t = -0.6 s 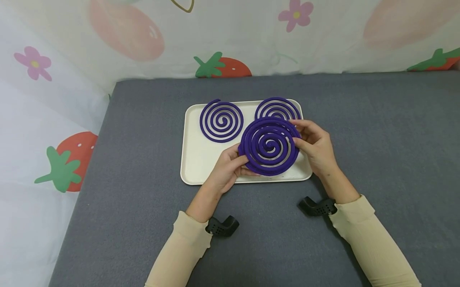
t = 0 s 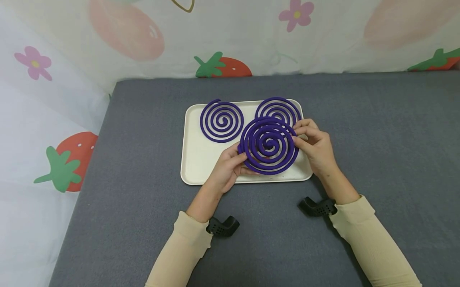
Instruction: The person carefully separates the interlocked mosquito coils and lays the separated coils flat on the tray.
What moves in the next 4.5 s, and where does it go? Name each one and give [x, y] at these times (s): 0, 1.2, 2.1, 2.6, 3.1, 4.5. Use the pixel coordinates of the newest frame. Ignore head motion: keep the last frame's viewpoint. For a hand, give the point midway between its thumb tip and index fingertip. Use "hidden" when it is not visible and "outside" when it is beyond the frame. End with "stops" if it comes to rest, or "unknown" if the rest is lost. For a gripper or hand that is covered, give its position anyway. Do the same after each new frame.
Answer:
purple spiral mosquito coil: [267, 143] [264, 141] [248, 133] [223, 155] [217, 158] hidden
purple spiral mosquito coil: [271, 147] [276, 151] [281, 148] [280, 149] [271, 147] hidden
left hand: [249, 148] [247, 145] [232, 138] [207, 147] [201, 149] unknown
right hand: [284, 137] [283, 136] [290, 130] [288, 133] [281, 139] unknown

